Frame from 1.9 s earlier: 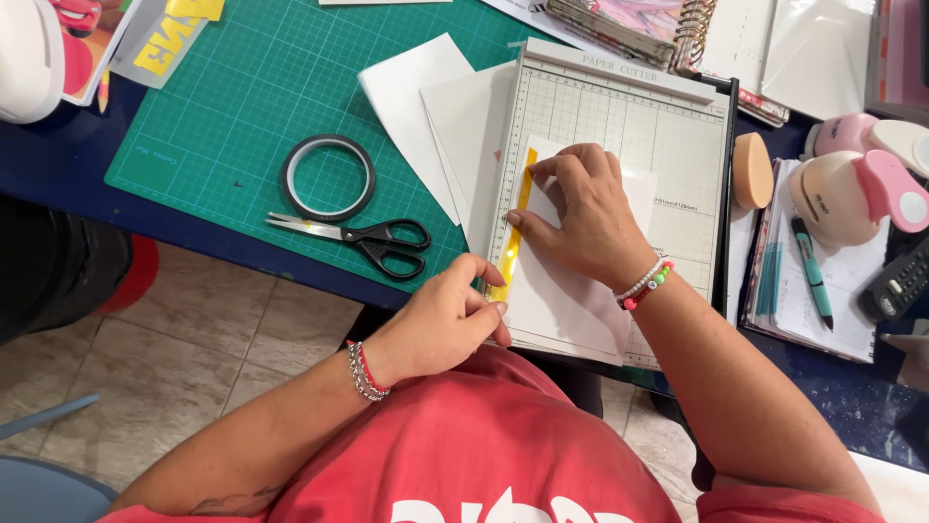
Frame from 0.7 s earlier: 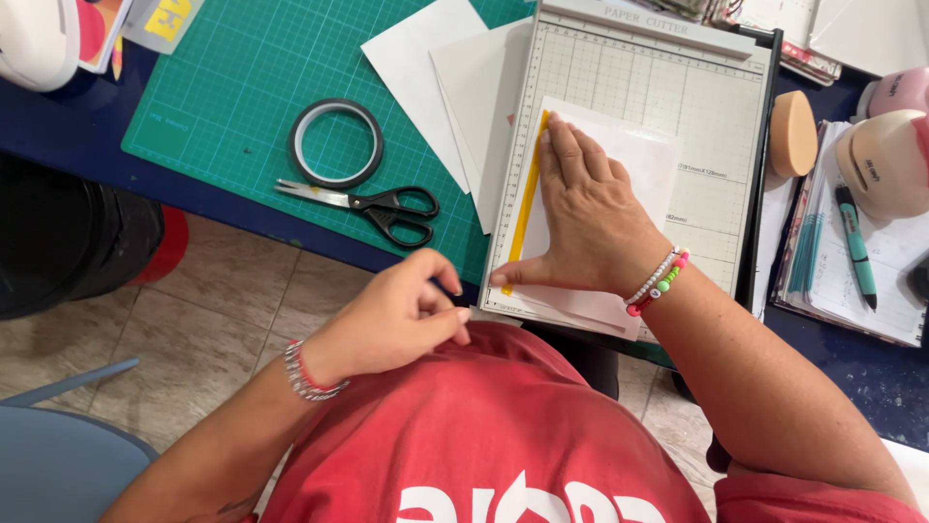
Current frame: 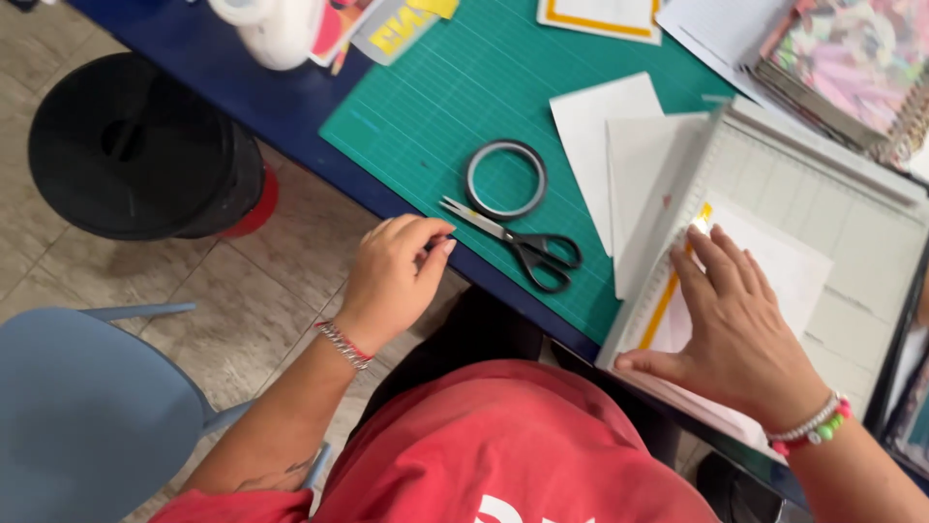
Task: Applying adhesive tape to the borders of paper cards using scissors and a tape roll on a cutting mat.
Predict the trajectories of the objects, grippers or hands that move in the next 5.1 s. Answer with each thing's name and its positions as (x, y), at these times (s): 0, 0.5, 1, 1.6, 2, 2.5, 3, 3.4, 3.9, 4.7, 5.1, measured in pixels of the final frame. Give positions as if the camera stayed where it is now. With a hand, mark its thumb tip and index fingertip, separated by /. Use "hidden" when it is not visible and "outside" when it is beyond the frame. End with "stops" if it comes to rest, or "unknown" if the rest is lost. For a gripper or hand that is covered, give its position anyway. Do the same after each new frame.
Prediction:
dark tape roll: (505, 179) (505, 179) (505, 179) (505, 179) (499, 170) (508, 260) (537, 315) (549, 338) (549, 347) (616, 323) (612, 317)
black-handled scissors: (514, 240) (512, 243) (509, 252) (501, 256) stops
left hand: (448, 243)/(451, 234) (462, 211)/(465, 200) (491, 218)/(470, 208) (476, 212)/(473, 206) (467, 196)/(468, 173) (491, 266)/(486, 263) (506, 330)/(506, 333) (513, 345)/(530, 346) (514, 350)/(529, 359) (537, 344)/(535, 331) (533, 333)/(516, 355)
right hand: (622, 371)/(676, 249) (523, 298)/(530, 235) (523, 303)/(527, 241) (523, 242)/(524, 203) (511, 209)/(507, 198) (533, 298)/(525, 285) (552, 355)/(542, 339) (563, 371)/(551, 354) (568, 375)/(554, 360) (569, 374)/(575, 356) (563, 369)/(567, 348)

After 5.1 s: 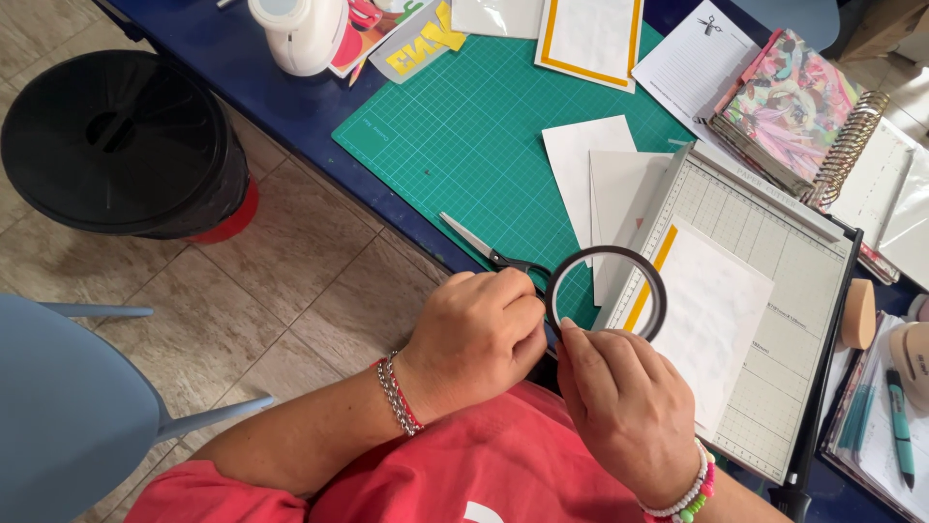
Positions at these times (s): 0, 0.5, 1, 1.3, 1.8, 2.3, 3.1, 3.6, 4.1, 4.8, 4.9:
dark tape roll: (605, 298) (523, 280) (492, 166) (473, 160) stops
black-handled scissors: (498, 259) (498, 259) (498, 259) (498, 259) (494, 265) (479, 255) (438, 219) (472, 241) (488, 227) stops
yellow tape strip: hidden hidden hidden hidden hidden hidden (333, 243) (336, 345) (501, 309) (682, 353) (701, 370)
left hand: (536, 311)/(521, 331) (370, 198)/(357, 206) (208, 212)/(200, 221) (212, 276)/(212, 280) (227, 278)/(226, 284) (228, 282)/(223, 285) (251, 302)/(241, 321) (241, 297)/(235, 305) (439, 271)/(450, 262) (670, 388)/(692, 335) (687, 408)/(706, 378)
right hand: (560, 347)/(565, 327) (531, 335)/(543, 311) (523, 187)/(511, 178) (532, 247)/(533, 223) (548, 287)/(539, 279) (513, 283)/(497, 255) (443, 233)/(441, 256) (467, 278)/(489, 246) (505, 257)/(464, 270) (675, 368)/(677, 375) (712, 403)/(726, 415)

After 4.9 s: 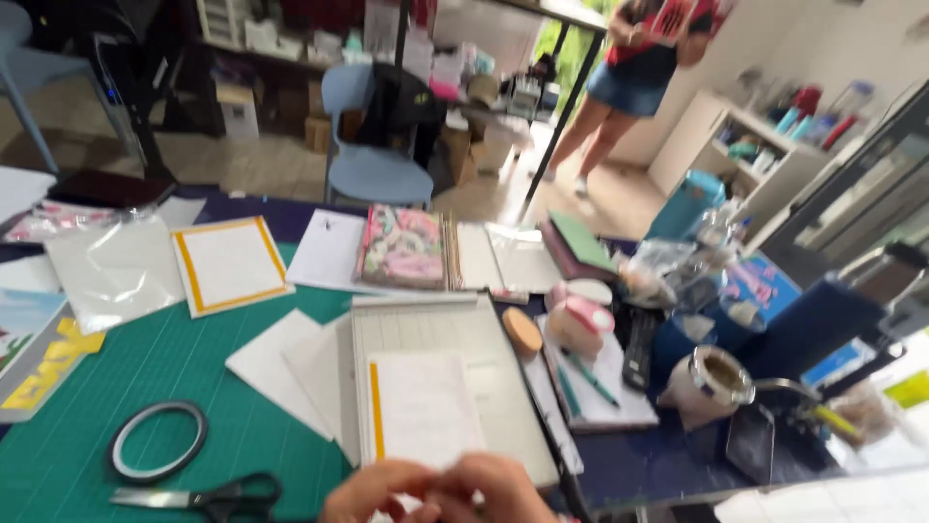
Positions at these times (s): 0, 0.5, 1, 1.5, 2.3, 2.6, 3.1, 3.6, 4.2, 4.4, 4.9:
yellow tape strip: (404, 477) (468, 488) (461, 484) (472, 425) (474, 421) (475, 421) (474, 422) (473, 433) (471, 412) (471, 405) (461, 411)
left hand: (430, 509)/(429, 473) (462, 488)/(473, 465) (446, 433)/(450, 427) (455, 356)/(458, 358) (461, 358)/(461, 363) (462, 360)/(460, 366) (460, 367)/(463, 361) (459, 366)/(459, 358) (459, 360)/(456, 357) (452, 354)/(460, 346) (492, 443)/(469, 367)

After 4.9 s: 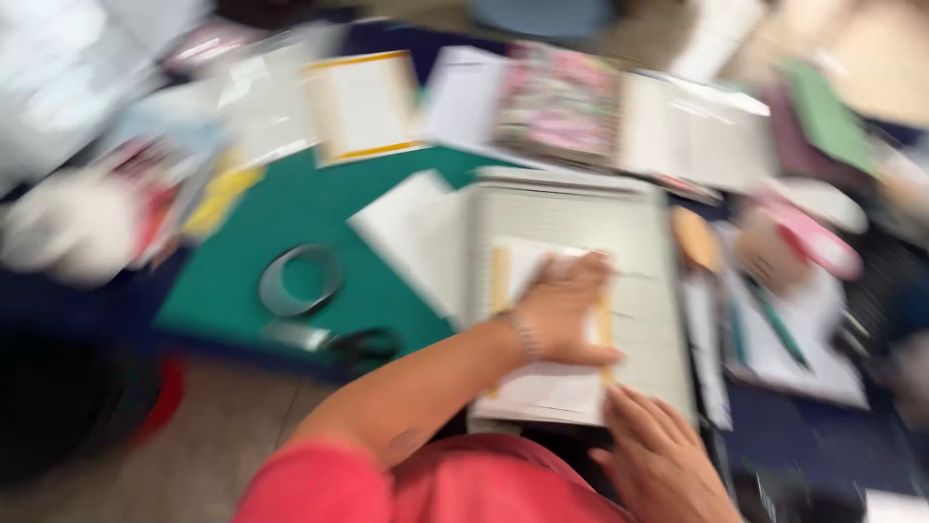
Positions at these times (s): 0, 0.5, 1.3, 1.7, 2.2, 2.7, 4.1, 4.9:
dark tape roll: (300, 280) (300, 280) (296, 280) (307, 276) (307, 263) stops
black-handled scissors: (334, 343) (334, 343) (334, 343) (334, 343) (334, 343) (323, 358) (296, 340) (354, 340)
yellow tape strip: hidden hidden hidden hidden hidden hidden (152, 442) (464, 385)
left hand: (619, 362)/(610, 269) (337, 382)/(337, 372) (289, 324)/(269, 312) (179, 334)/(174, 331) (99, 428)/(72, 414) (117, 454)/(99, 429) (95, 479)/(100, 474) (404, 419)/(417, 400)
right hand: (595, 457)/(604, 408) (570, 392)/(562, 369) (329, 321)/(298, 299) (334, 280)/(322, 278) (342, 311)/(334, 305) (372, 356)/(349, 342) (307, 383)/(322, 337) (509, 387)/(508, 413)

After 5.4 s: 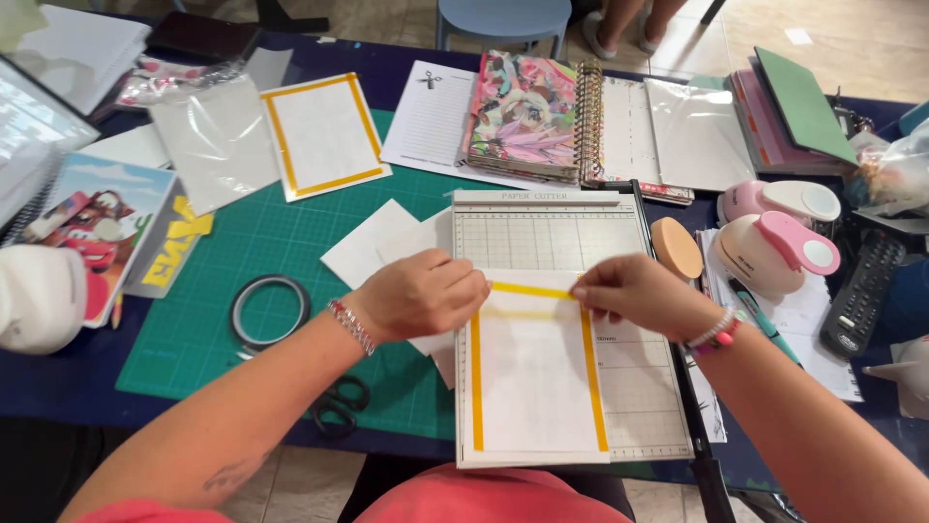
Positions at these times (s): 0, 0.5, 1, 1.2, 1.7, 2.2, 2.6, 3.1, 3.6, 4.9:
yellow tape strip: (530, 291) (525, 274) (520, 273) (520, 271) (542, 253) (610, 214) (552, 260) (540, 265) (526, 272) (514, 287)
left hand: (484, 290)/(473, 290) (475, 270)/(466, 275) (479, 272)/(472, 276) (480, 266)/(472, 268) (525, 202)/(513, 217) (560, 200)/(548, 209) (513, 255)/(513, 253) (495, 275)/(489, 277) (484, 278)/(467, 289) (355, 274)/(367, 259)
right hand: (577, 298)/(578, 299) (577, 276)/(578, 271) (556, 284)/(556, 268) (559, 286)/(562, 272) (556, 297)/(543, 286) (616, 240)/(576, 246) (610, 250)/(584, 252) (581, 260)/(586, 274) (566, 265)/(576, 273) (583, 286)/(566, 270)

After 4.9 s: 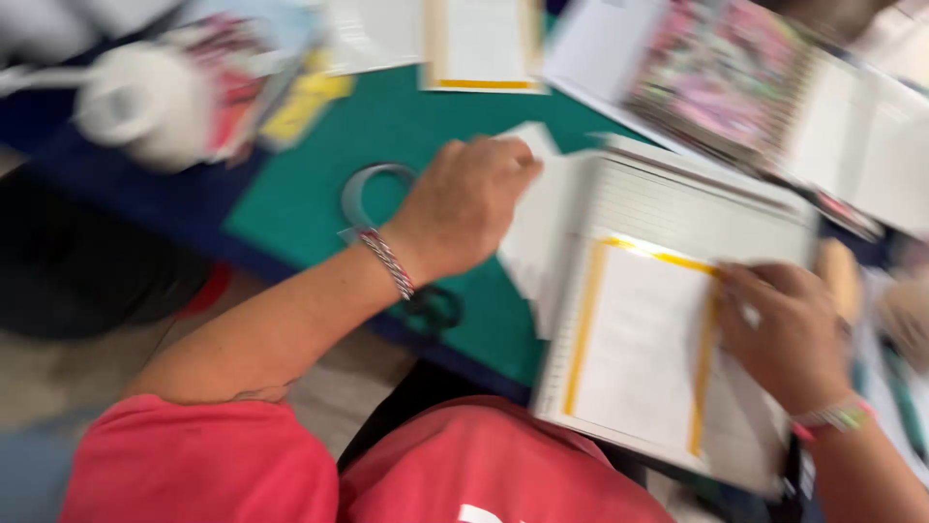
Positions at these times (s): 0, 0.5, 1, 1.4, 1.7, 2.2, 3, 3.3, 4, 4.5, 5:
dark tape roll: (380, 199) (380, 199) (380, 199) (380, 199) (393, 213) stops
black-handled scissors: (424, 304) (406, 281) (410, 289) (453, 267) (398, 156) (369, 213) (335, 268) (381, 291) (392, 295) stops
yellow tape strip: hidden hidden hidden hidden hidden hidden (207, 318) (287, 357) (530, 499) (634, 476) (644, 446)
left hand: (518, 193)/(534, 180) (377, 274)/(361, 254) (382, 259)/(376, 259) (355, 261)/(354, 266) (304, 294)/(300, 296) (193, 344)/(189, 343) (166, 371)/(166, 371) (250, 399)/(249, 365) (488, 493)/(501, 496) (599, 482)/(602, 455) (608, 433)/(610, 420)
right hand: (735, 292)/(723, 267) (435, 339)/(431, 308) (457, 316)/(441, 308) (454, 307)/(473, 279) (414, 200)/(421, 153) (399, 232)/(383, 188) (375, 283)/(370, 257) (420, 332)/(415, 276) (573, 521)/(559, 500) (671, 514)/(671, 505) (685, 470)/(684, 461)

